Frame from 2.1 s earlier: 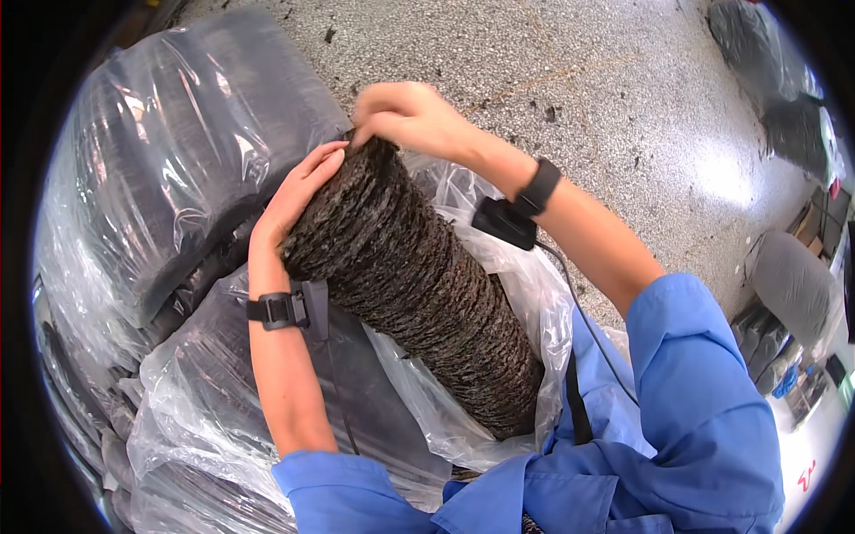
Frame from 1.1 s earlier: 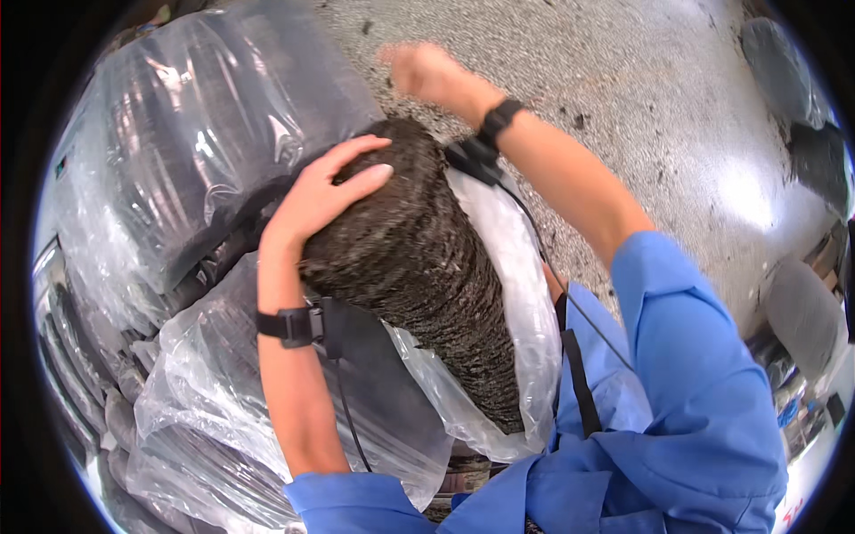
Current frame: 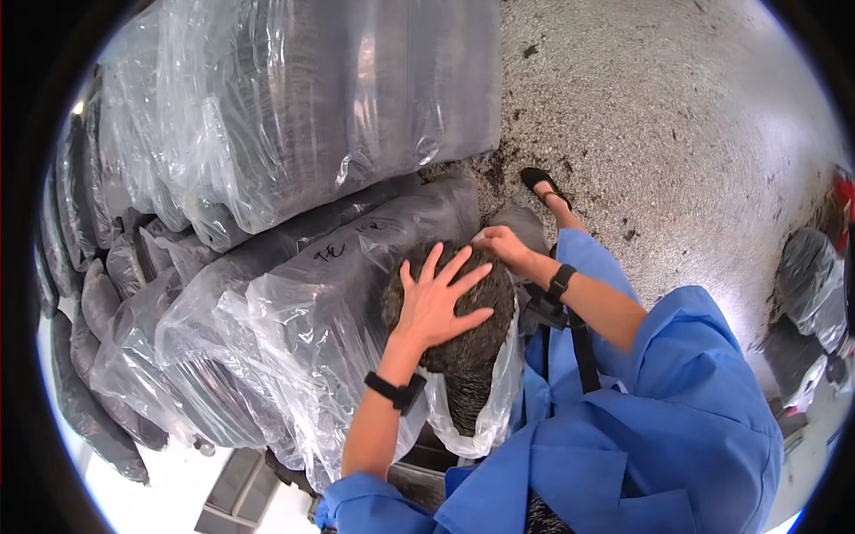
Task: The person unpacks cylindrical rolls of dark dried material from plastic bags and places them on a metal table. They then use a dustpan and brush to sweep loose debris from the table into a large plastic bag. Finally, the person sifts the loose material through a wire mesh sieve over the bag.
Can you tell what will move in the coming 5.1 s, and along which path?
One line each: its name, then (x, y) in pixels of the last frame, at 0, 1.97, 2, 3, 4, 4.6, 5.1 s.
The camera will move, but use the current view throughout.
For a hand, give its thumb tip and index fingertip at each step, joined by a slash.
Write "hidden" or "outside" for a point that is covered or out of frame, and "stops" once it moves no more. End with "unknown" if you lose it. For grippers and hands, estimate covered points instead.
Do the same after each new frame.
large clear plastic bag: (505, 334) (446, 339) (445, 338) (452, 334) (428, 403) (488, 425) (464, 462)
long roll of dried seaweed discs: (452, 320) (447, 339) (445, 338) (459, 338) (459, 383) (468, 408) (468, 408)
left hand: (488, 313)/(483, 269) (464, 387)/(477, 353) (470, 389)/(483, 355) (482, 342)/(488, 311) (469, 380)/(477, 347) (459, 453)/(439, 460) (469, 455)/(462, 451)
right hand: (477, 242)/(474, 247) (394, 413)/(413, 400) (395, 420)/(417, 405) (389, 431)/(393, 403) (389, 375)/(402, 363) (355, 443)/(352, 443) (486, 444)/(471, 448)

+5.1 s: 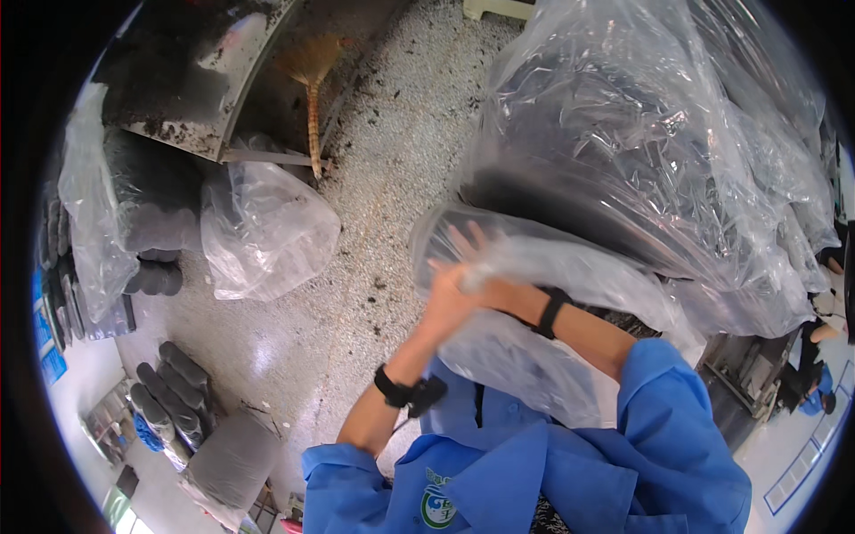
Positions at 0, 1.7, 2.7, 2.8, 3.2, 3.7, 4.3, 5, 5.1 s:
large clear plastic bag: (534, 314) (593, 316) (593, 316) (593, 316) (593, 316) (593, 316) hidden hidden hidden
long roll of dried seaweed discs: (561, 300) (584, 279) (583, 278) (576, 276) (588, 304) hidden hidden hidden hidden
thick stack of dried seaweed discs: hidden hidden (146, 81) (146, 81) (146, 81) (146, 81) (145, 94) (110, 135) (100, 126)
left hand: (486, 288)/(486, 271) (564, 267)/(561, 245) (571, 310)/(574, 267) (532, 349)/(559, 310) (518, 341)/(557, 322) (213, 282)/(196, 250) (117, 95)/(113, 96) unknown
right hand: (462, 295)/(442, 261) (612, 254)/(616, 245) (601, 249)/(604, 236) (597, 264)/(600, 248) (628, 235)/(638, 231) (338, 98)/(350, 83) (176, 54)/(188, 52) (122, 77)/(134, 86) (119, 64)/(125, 76)

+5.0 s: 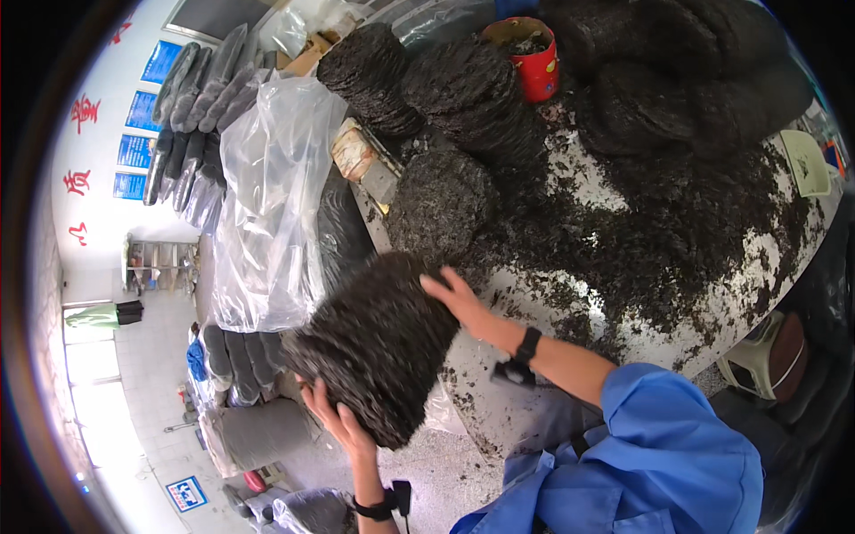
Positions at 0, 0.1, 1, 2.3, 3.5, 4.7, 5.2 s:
thick stack of dried seaweed discs: (374, 347) (352, 307) (407, 197) (519, 156) (571, 374) (568, 367) (549, 409)
left hand: (340, 407)/(316, 381) (315, 357)/(290, 327) (369, 188)/(367, 165) (408, 218)/(431, 215) (430, 390)/(448, 378) (455, 393)/(471, 380) (449, 406)/(469, 392)
right hand: (421, 282)/(426, 279) (415, 229)/(413, 235) (482, 96)/(459, 72) (500, 79)/(488, 58) (734, 296)/(707, 291) (689, 336)/(678, 325) (655, 487)/(661, 450)

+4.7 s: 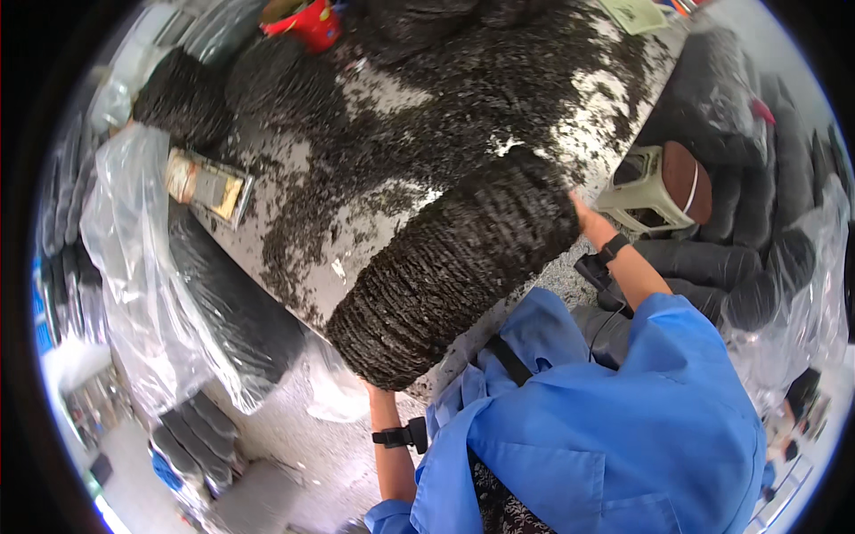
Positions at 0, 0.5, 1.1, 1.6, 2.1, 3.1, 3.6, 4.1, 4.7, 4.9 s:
thick stack of dried seaweed discs: (452, 270) (477, 348) (612, 476) (593, 501) (604, 458) (619, 467) (623, 473) (610, 460) (628, 487) (626, 480)
left hand: (352, 345)/(363, 327) (341, 354)/(356, 332) (481, 425)/(498, 403) (594, 473)/(589, 474) (568, 449)/(569, 436) (643, 481)/(647, 477) (648, 470)/(648, 469) (560, 465)/(558, 458) (582, 456)/(575, 447) (587, 455)/(583, 453)
right hand: (553, 174)/(541, 175) (608, 336)/(591, 298) (630, 531)/(646, 514) (627, 519)/(624, 510) (642, 468)/(640, 456) (655, 481)/(654, 467) (656, 482)/(655, 468) (655, 476)/(653, 464) (589, 499)/(603, 488) (589, 490)/(601, 480)

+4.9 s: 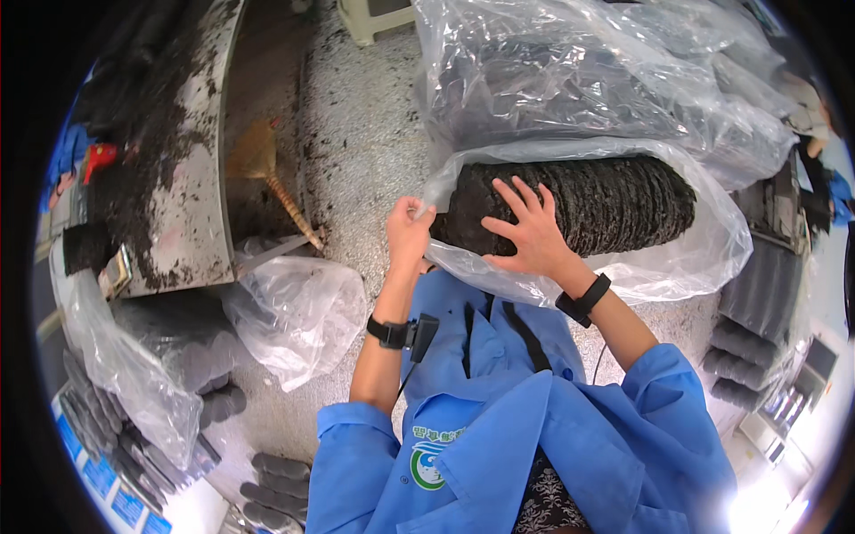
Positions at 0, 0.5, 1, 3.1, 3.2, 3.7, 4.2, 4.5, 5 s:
large clear plastic bag: (588, 254) (569, 250) (551, 209) (551, 209) (551, 209) (551, 209) hidden hidden hidden
thick stack of dried seaweed discs: (568, 207) (565, 208) (599, 206) (545, 224) (545, 224) hidden hidden hidden hidden
left hand: (433, 207)/(424, 209) (443, 178)/(442, 169) (494, 282)/(514, 241) (365, 285)/(337, 255) (329, 308)/(304, 278) (232, 394)/(229, 370) (106, 255)/(107, 243) (89, 209)/(85, 208) (98, 208)/(100, 217)
right hand: (490, 258)/(488, 226) (494, 254)/(487, 228) (531, 230)/(520, 203) (650, 174)/(669, 165) (641, 156)/(655, 140) (189, 160)/(186, 132) (141, 114)/(143, 112) (115, 147)/(124, 140) (115, 167)/(129, 158)

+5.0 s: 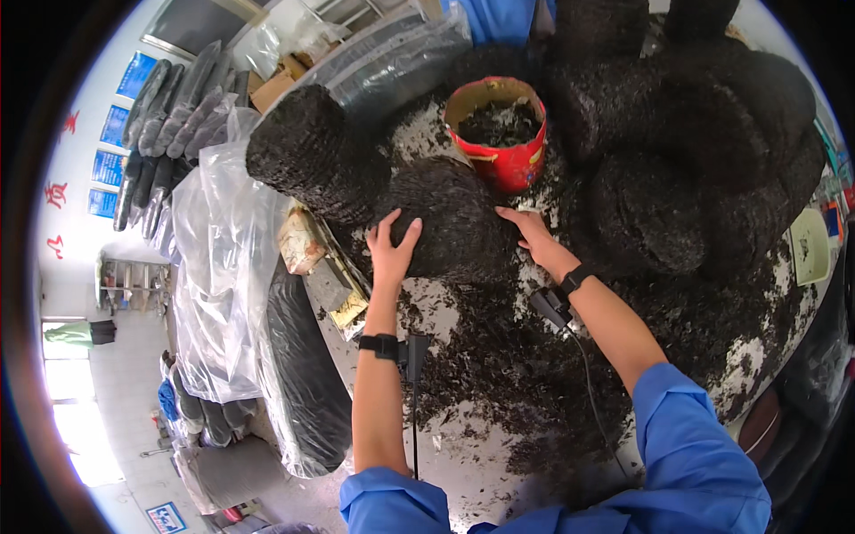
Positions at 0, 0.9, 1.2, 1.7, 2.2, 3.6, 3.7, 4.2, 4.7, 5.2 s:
short stack of dried seaweed discs: (448, 220) (228, 122) (264, 157) (226, 186) (216, 207) (496, 516) (514, 519) (516, 511) (497, 520) outside
tall stack of dried seaweed discs: (318, 154) (318, 154) (345, 167) (330, 174) (313, 176) (619, 436) (621, 444) (617, 430) (604, 439) (574, 486)
left hand: (412, 222)/(394, 210) (191, 139)/(182, 121) (214, 144)/(219, 132) (175, 194)/(183, 185) (172, 217)/(179, 208) (447, 519)/(455, 501) (460, 516)/(469, 498) (454, 505)/(471, 490) (440, 506)/(454, 493) outside/(483, 520)
right hand: (499, 210)/(516, 214) (283, 109)/(308, 102) (398, 140)/(411, 135) (389, 145)/(392, 157) (376, 153)/(380, 164) (713, 390)/(692, 391) (702, 398)/(681, 399) (693, 395)/(674, 397) (694, 417)/(679, 397) outside

